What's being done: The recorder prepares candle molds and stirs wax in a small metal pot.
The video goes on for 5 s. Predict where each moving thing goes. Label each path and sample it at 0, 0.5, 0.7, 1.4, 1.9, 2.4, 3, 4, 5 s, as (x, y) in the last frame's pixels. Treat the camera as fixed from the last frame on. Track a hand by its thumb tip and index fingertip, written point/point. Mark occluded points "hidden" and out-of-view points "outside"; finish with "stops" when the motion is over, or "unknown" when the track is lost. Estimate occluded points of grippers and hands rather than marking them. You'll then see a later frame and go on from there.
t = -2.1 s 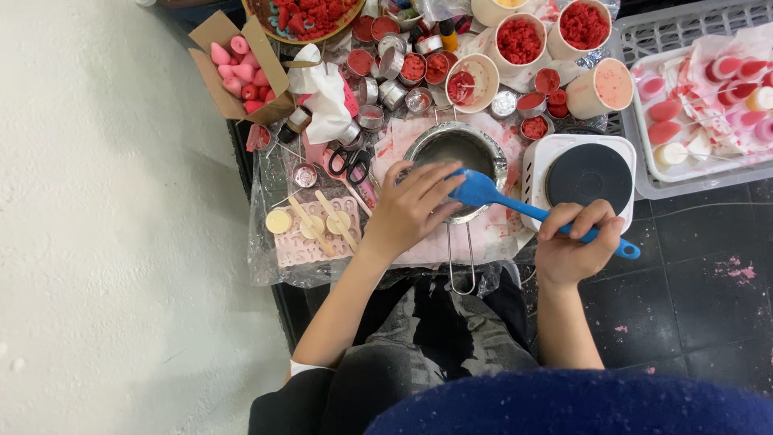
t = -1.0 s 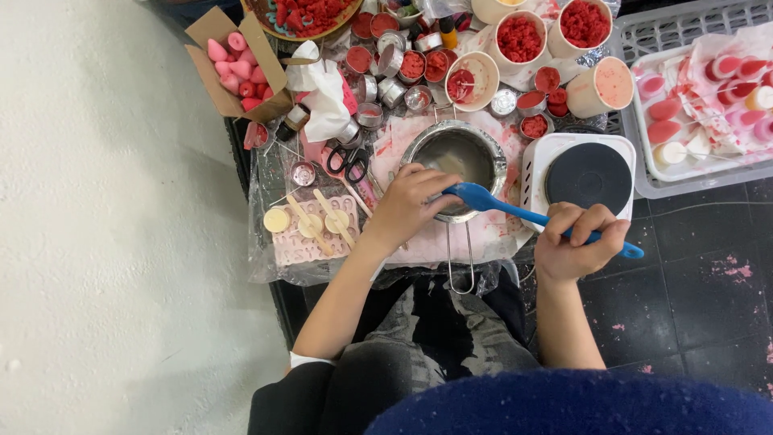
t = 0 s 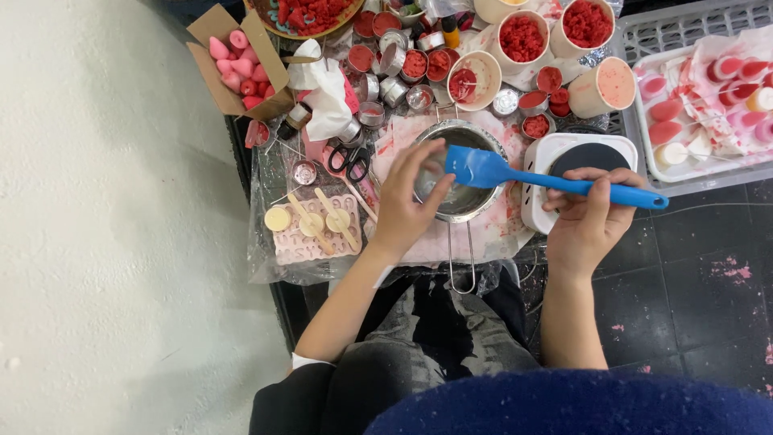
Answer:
blue silicone spatula: (550, 181) (520, 195) (515, 200) (502, 210) (504, 206) (505, 205) (512, 201) (502, 209) (541, 208)
left hand: (453, 177)/(441, 140) (461, 172)/(457, 162) (457, 168)/(452, 162) (457, 163)/(455, 156) (456, 163)/(451, 157) (449, 167)/(446, 163) (458, 171)/(447, 143) (455, 168)/(440, 140) (458, 185)/(458, 179)
right hand: (605, 181)/(608, 179) (552, 213)/(561, 208) (543, 221)/(553, 216) (520, 238)/(533, 233) (525, 233)/(540, 230) (528, 233)/(544, 228) (540, 227)/(553, 220) (522, 240)/(538, 233) (581, 229)/(591, 226)

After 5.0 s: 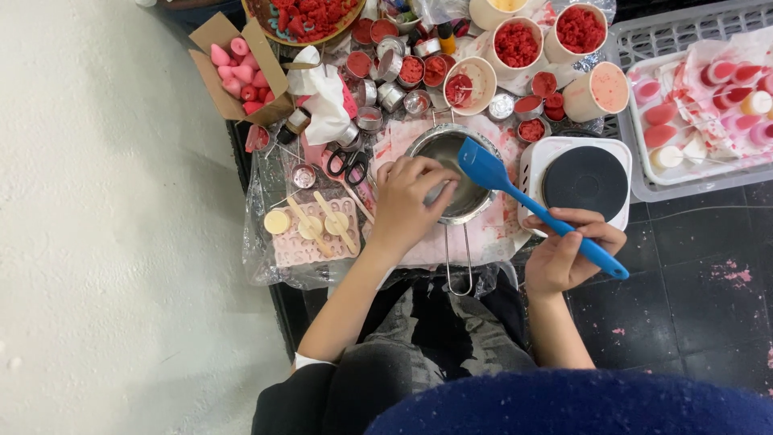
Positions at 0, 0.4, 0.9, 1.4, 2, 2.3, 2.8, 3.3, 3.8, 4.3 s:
blue silicone spatula: (536, 209) (523, 219) (516, 222) (526, 218) (525, 218) (530, 217) (531, 217) (536, 209) (496, 65) (408, 43)
left hand: (454, 187)/(454, 181) (461, 176)/(451, 166) (457, 172)/(449, 168) (442, 169)/(434, 168) (460, 187)/(463, 172) (456, 195)/(458, 185) (451, 185)/(451, 177) (446, 198)/(448, 190) (435, 204)/(404, 162) (421, 207)/(398, 166)
right hand: (576, 230)/(586, 227) (556, 245)/(569, 239) (543, 249)/(558, 241) (560, 245)/(573, 237) (558, 247)/(575, 237) (558, 247)/(579, 236) (560, 246)/(579, 234) (568, 228)/(588, 219) (514, 56)/(529, 20) (407, 18)/outside

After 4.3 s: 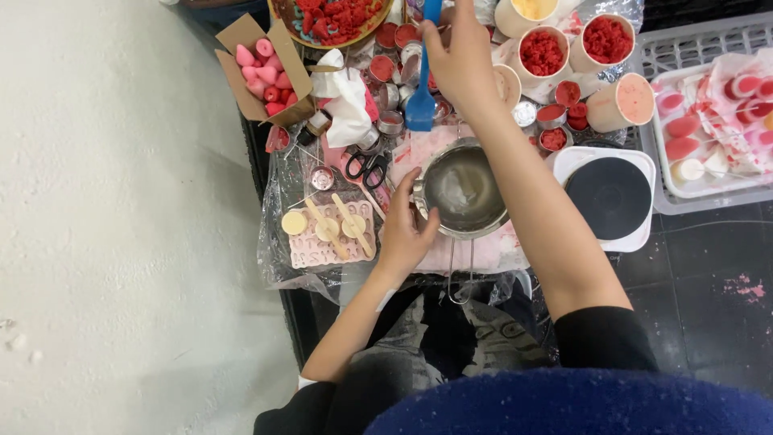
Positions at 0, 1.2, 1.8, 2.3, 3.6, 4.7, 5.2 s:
blue silicone spatula: (429, 48) (450, 66) stops
small metal pot with wire handle: (465, 187) (462, 207) (467, 225) (466, 237) (472, 215) (476, 213) (479, 212)
left hand: (435, 211)/(414, 170) (419, 187)/(418, 172) (432, 200)/(426, 191) (444, 203)/(437, 192) (439, 200)/(430, 175) (414, 212)/(418, 193) (423, 213)/(411, 214)
right hand: (429, 24)/outside (428, 176)/(421, 168) (441, 185)/(435, 179) (456, 191)/(446, 175) (473, 208)/(472, 192) (450, 190)/(456, 183) (475, 203)/(476, 192)

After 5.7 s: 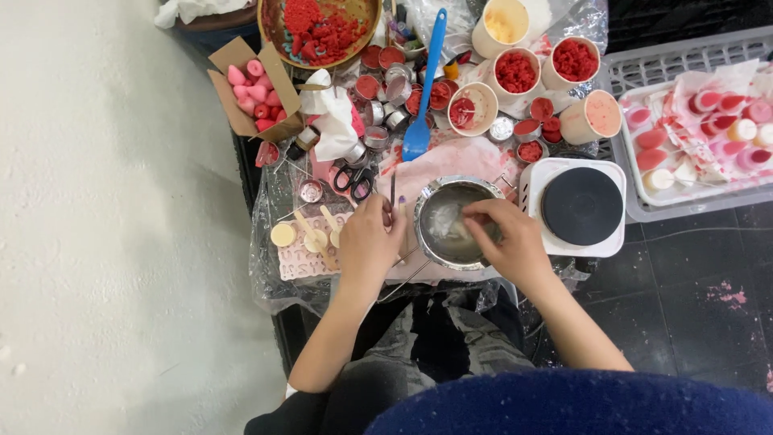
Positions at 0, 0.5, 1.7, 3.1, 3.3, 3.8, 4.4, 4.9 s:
thin metal scraping tool: (393, 196) (489, 195) hidden hidden hidden hidden hidden hidden
left hand: (397, 210)/(388, 212) (453, 240)/(419, 186) (438, 246)/(416, 190) (433, 238)/(411, 186) (430, 225)/(420, 188) (423, 213)/(425, 191) (441, 220)/(431, 187) (434, 203)/(434, 190)
right hand: (469, 225)/(468, 211) (498, 204)/(490, 191) (467, 201)/(469, 195) (461, 199)/(463, 192) (469, 196)/(484, 185) (471, 194)/(485, 187) (457, 195)/(470, 187) (476, 197)/(492, 186)

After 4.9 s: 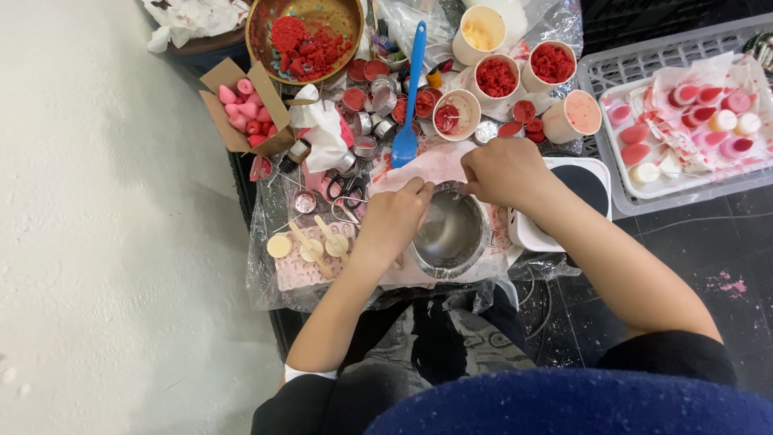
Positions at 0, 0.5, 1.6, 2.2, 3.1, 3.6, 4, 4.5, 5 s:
left hand: (424, 202)/(424, 189) (428, 204)/(431, 186) (431, 267)/(413, 186) (428, 241)/(419, 181) (425, 237)/(416, 174) (425, 233)/(417, 172) (426, 235)/(420, 172) (426, 235)/(418, 172) (439, 244)/(397, 188)
right hand: (465, 194)/(481, 182) (446, 191)/(461, 178) (462, 193)/(474, 187) (448, 186)/(452, 183) (437, 185)/(441, 183) (447, 181)/(460, 178) (441, 178)/(447, 174) (429, 190)/(437, 185) (450, 208)/(485, 208)

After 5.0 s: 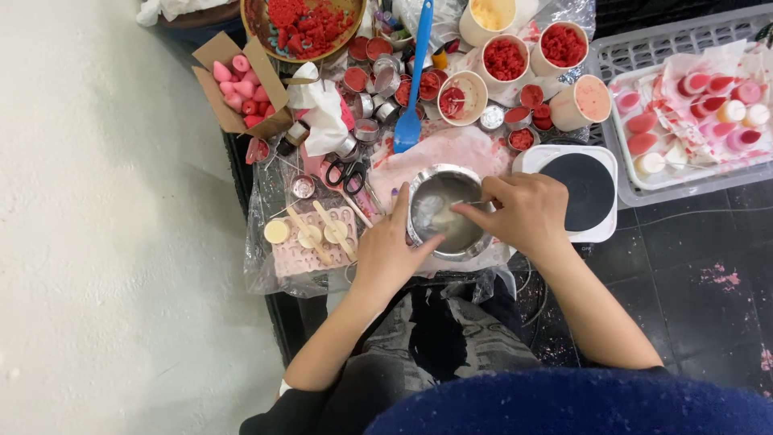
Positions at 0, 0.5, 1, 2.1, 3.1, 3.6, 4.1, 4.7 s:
left hand: (442, 239)/(400, 180) (427, 247)/(393, 187) (411, 216)/(404, 184) (424, 214)/(416, 210) (432, 214)/(425, 211) stops
right hand: (456, 203)/(492, 203) (488, 226)/(445, 200) (481, 207)/(482, 195) (482, 242)/(477, 232) (455, 241)/(458, 239) (475, 237)/(472, 234) (448, 243)/(454, 241) (467, 236)/(460, 230)

